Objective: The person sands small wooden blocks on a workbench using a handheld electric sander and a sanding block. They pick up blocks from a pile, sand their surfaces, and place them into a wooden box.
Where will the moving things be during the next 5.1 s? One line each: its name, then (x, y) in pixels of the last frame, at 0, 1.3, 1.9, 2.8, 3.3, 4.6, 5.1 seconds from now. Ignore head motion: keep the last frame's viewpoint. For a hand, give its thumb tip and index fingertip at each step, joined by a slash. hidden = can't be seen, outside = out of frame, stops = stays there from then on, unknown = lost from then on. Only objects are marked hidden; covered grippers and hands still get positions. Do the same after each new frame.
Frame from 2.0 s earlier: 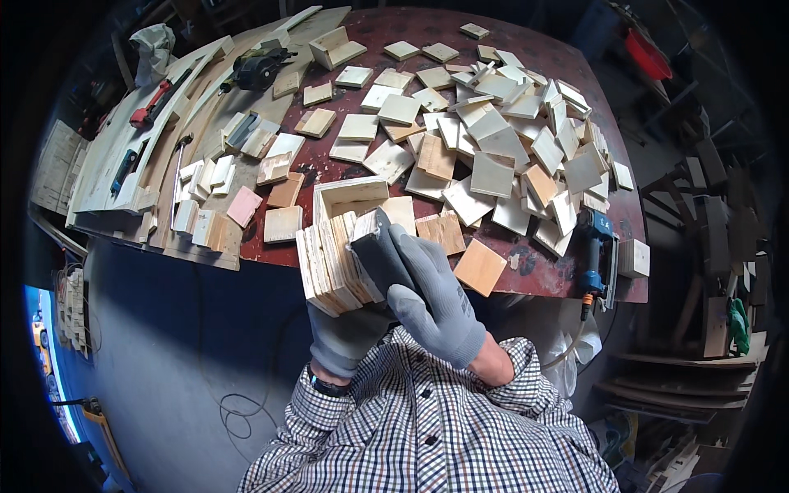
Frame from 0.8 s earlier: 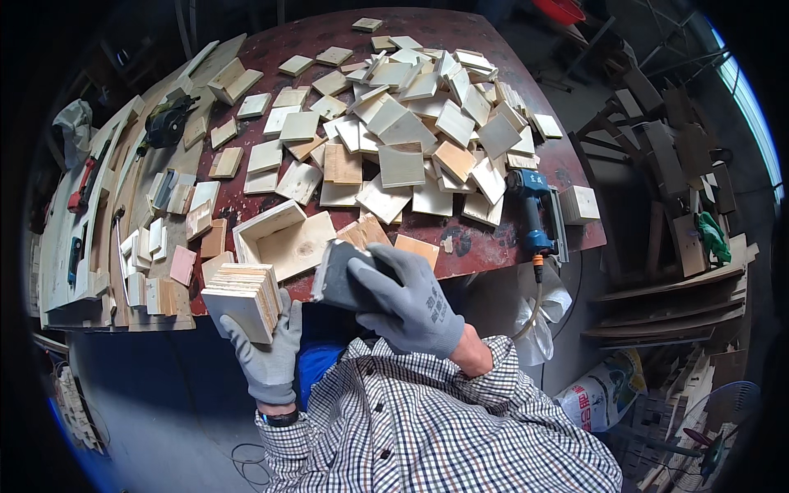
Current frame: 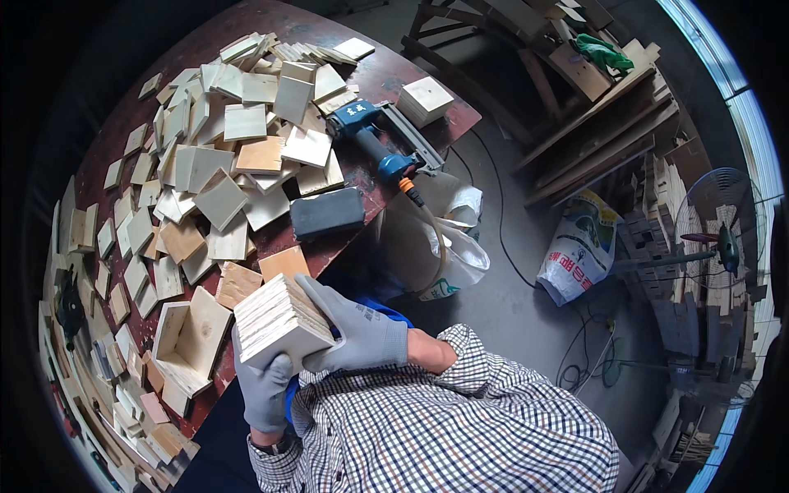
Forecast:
thick block of stacked plywood squares: (281, 323) (468, 256) (458, 231) hidden hidden hidden hidden
white woven sack: (434, 240) (464, 237) (457, 234) (406, 272) stops
smooth orange-brown wooden square: (285, 266) (285, 266) (285, 266) (285, 266) (285, 266) (285, 266) (274, 295)
pale wooden square: (222, 201) (222, 201) (222, 201) (222, 201) (224, 198) (282, 267) (287, 272)
left hand: (280, 354)/(264, 313) (422, 274)/(420, 266) (408, 280)/(406, 277) (251, 346)/(237, 329) (243, 375)/(217, 367) (209, 406)/(179, 411) (271, 340)/(249, 321)
right hand: (316, 367)/(302, 277) (469, 273)/(480, 238) (505, 248)/(516, 235) (412, 235)/(413, 221) (265, 212)/(235, 179) (317, 277)/(288, 234) (320, 287)/(289, 238)

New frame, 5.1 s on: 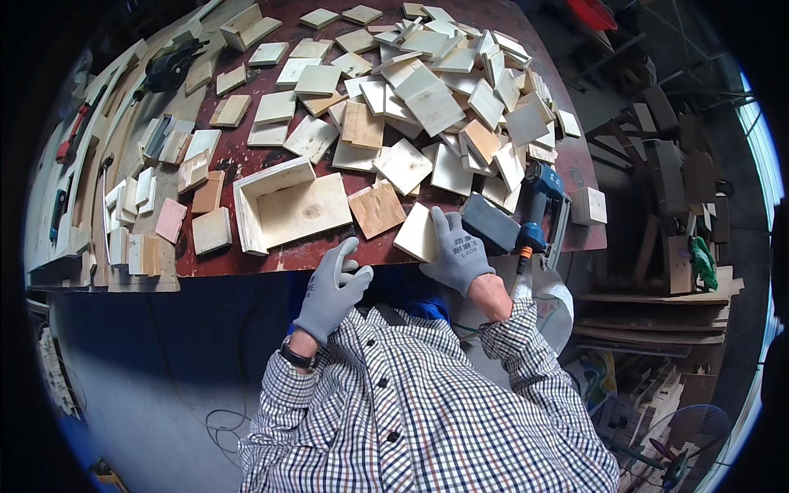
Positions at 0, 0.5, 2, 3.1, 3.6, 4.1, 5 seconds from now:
smooth orange-brown wooden square: (410, 249) (395, 262) (325, 261) (263, 209) (285, 209) (285, 209) hidden
pale wooden square: (418, 233) (409, 290) (347, 264) (281, 206) (327, 216) (328, 204) (280, 210)
left hand: (364, 272)/(353, 240) (391, 321)/(417, 270) (342, 281)/(344, 253) (270, 245)/(233, 225) (278, 237)/(250, 220) (291, 237)/(253, 219) (293, 237)/(255, 218)
right hand: (429, 266)/(440, 211) (413, 312)/(421, 253) (359, 322)/(365, 258) (309, 225)/(293, 195) (346, 240)/(339, 199) (347, 224)/(333, 191) (305, 228)/(300, 199)

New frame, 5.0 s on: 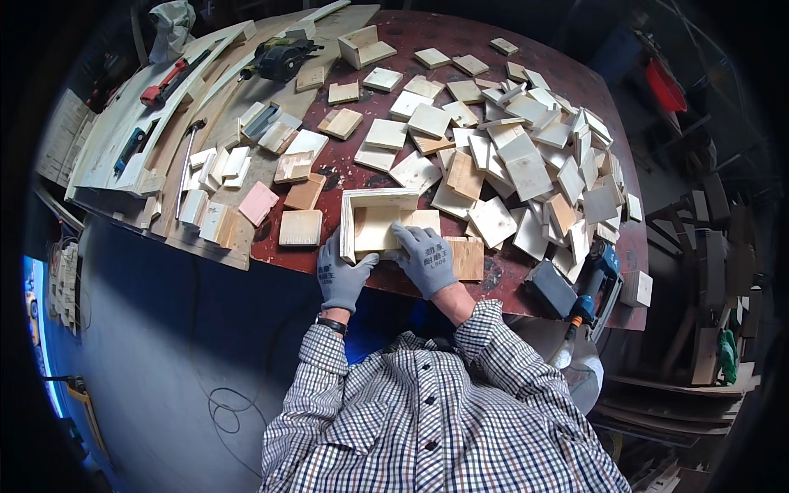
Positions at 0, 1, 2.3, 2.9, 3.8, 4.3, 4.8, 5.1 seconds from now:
light orange wooden square: (562, 213) (562, 213) (572, 210) (420, 227) (377, 227) stops
left hand: (377, 256)/(347, 227) (362, 251)/(329, 229) (363, 251)/(333, 230) (377, 253)/(346, 232) (377, 251)/(347, 231) (372, 254)/(343, 231) (366, 251)/(336, 231) (363, 251)/(334, 232)
right hand: (392, 251)/(397, 224) (380, 252)/(396, 219) (565, 220)/(572, 214) (439, 252)/(442, 232) (396, 261)/(406, 223) (543, 247)/(548, 228) (567, 274)/(581, 239) (569, 263)/(577, 241)

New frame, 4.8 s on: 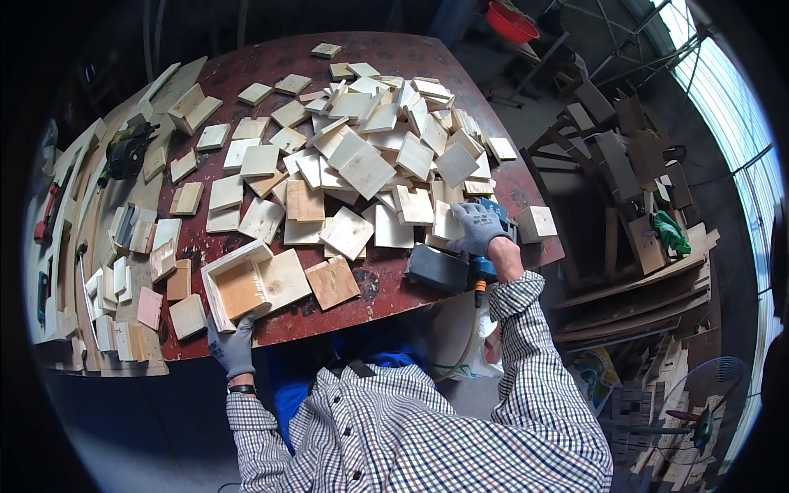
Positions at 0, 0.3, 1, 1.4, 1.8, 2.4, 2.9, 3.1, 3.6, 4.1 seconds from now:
whitish wooden square with seam: (448, 222) (445, 218) (366, 223) (330, 253) (241, 289) stops
tan wood-grain square: (304, 201) (304, 201) (304, 201) (304, 201) (304, 201) (304, 201) (304, 201) (304, 201) (303, 195) (299, 228)
right hand: (452, 245)/(453, 205) (449, 234)/(449, 209) (398, 218)/(386, 223) (348, 263)/(343, 242) (267, 311)/(245, 294) (273, 293)/(271, 256) (336, 312)/(332, 291) (335, 278)/(346, 248) (315, 216)/(324, 195) (323, 242)/(316, 222)

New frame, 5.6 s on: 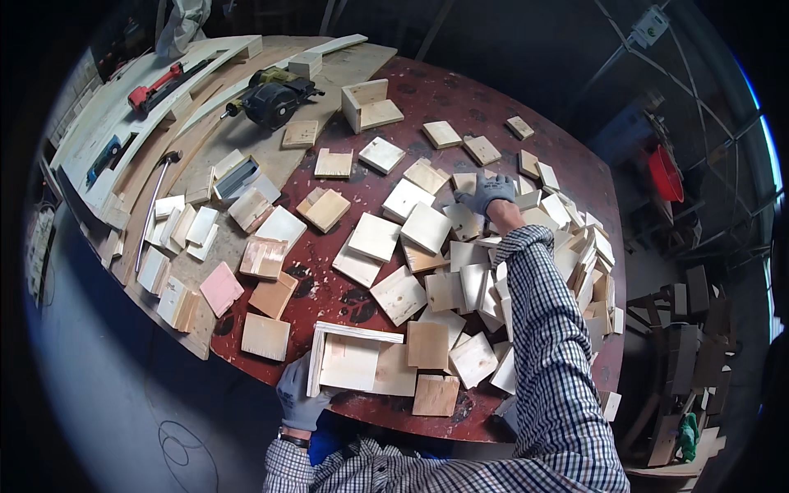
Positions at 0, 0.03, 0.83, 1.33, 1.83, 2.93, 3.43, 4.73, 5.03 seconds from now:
whitish wooden square with seam: (349, 364) (349, 364) (349, 364) (347, 356) (385, 366) hidden (468, 401) (462, 394) (466, 391)
beige wooden square: (467, 185) (469, 182) (427, 360) (439, 367) (439, 367) (430, 348) (346, 341) stops
left hand: (348, 383)/(315, 351) (348, 383)/(315, 352) (347, 367)/(318, 338) (347, 363)/(319, 337) (336, 358)/(312, 335) (346, 363)/(317, 332) (347, 360)/(319, 329) (346, 364)/(317, 336) (352, 367)/(321, 335)
right hand: (457, 194)/(483, 172) (454, 193)/(482, 172) (433, 379)/(436, 333) (365, 371)/(362, 340) (398, 380)/(402, 356) (408, 371)/(448, 343) (344, 362)/(365, 332) (450, 407)/(474, 368) (454, 403)/(484, 367)

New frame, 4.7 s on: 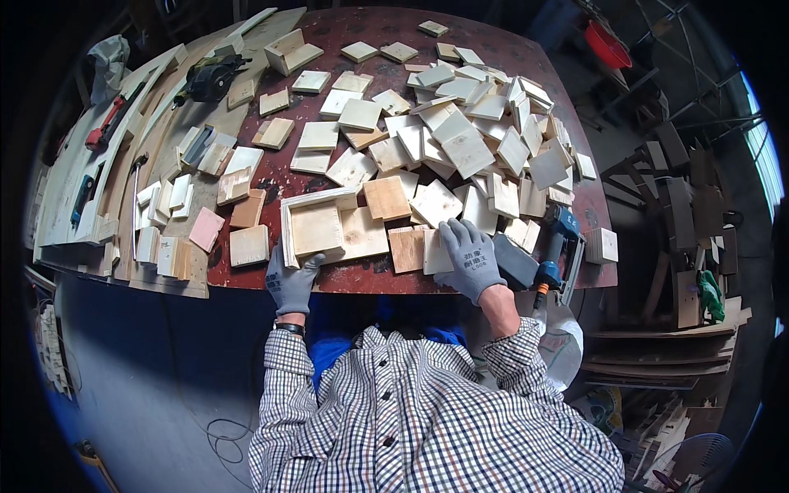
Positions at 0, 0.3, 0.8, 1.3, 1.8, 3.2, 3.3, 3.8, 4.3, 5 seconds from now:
whitish wooden square with seam: (441, 251) (441, 243) (311, 233) (310, 227) (316, 230) stops
cream wooden square: hidden hidden hidden hidden hidden hidden hidden hidden (545, 198) (582, 185)
left hand: (324, 253)/(294, 240) (330, 252)/(298, 238) (320, 252)/(292, 234) (322, 255)/(289, 235) (323, 258)/(291, 244) (282, 252)/(261, 244) (281, 254)/(260, 247) (281, 259)/(262, 251) (290, 263)/(263, 252) (301, 257)/(271, 244)
right hand: (440, 275)/(445, 224) (439, 265)/(450, 216) (318, 255)/(317, 220) (322, 250)/(311, 228) (429, 227)/(427, 208) (403, 285)/(407, 273) (403, 286)/(406, 273) (563, 200)/(579, 192) (548, 197)/(561, 201) (606, 197)/(591, 184)

